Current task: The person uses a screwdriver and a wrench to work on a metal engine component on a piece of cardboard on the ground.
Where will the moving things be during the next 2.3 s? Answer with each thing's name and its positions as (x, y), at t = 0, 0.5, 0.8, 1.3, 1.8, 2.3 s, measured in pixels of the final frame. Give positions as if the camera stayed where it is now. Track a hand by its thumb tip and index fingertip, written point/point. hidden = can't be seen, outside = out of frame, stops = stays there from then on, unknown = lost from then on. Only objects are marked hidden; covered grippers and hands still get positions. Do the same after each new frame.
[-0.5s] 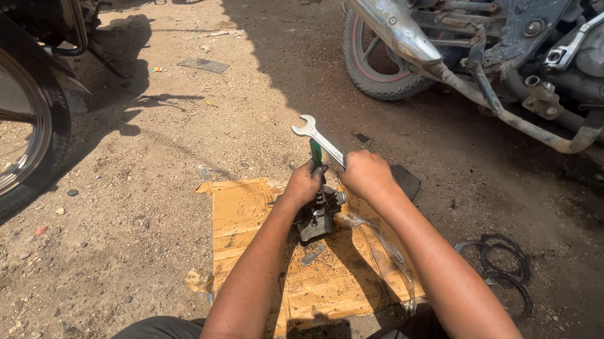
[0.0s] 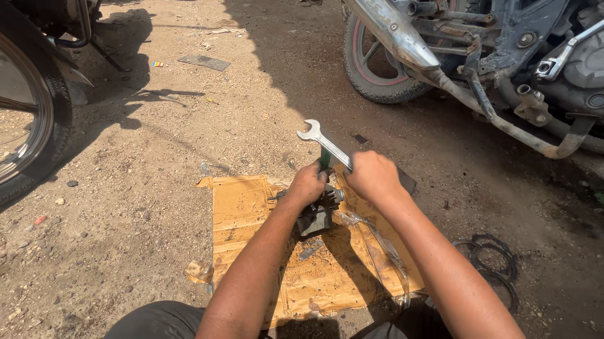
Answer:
silver open-end wrench: (331, 148) (429, 127) (429, 140) (429, 145) (444, 153) (447, 154)
green-handled screwdriver: (324, 166) (288, 166) (289, 168) (275, 176) (286, 186) (305, 207)
left hand: (325, 176)/(322, 174) (298, 167)/(302, 171) (297, 169)/(302, 172) (287, 171)/(291, 170) (302, 181)/(300, 181) (317, 196)/(313, 188)
right hand: (345, 165)/(358, 163) (412, 165)/(415, 178) (411, 176)/(413, 193) (405, 177)/(404, 187) (418, 177)/(416, 189) (418, 178)/(418, 193)

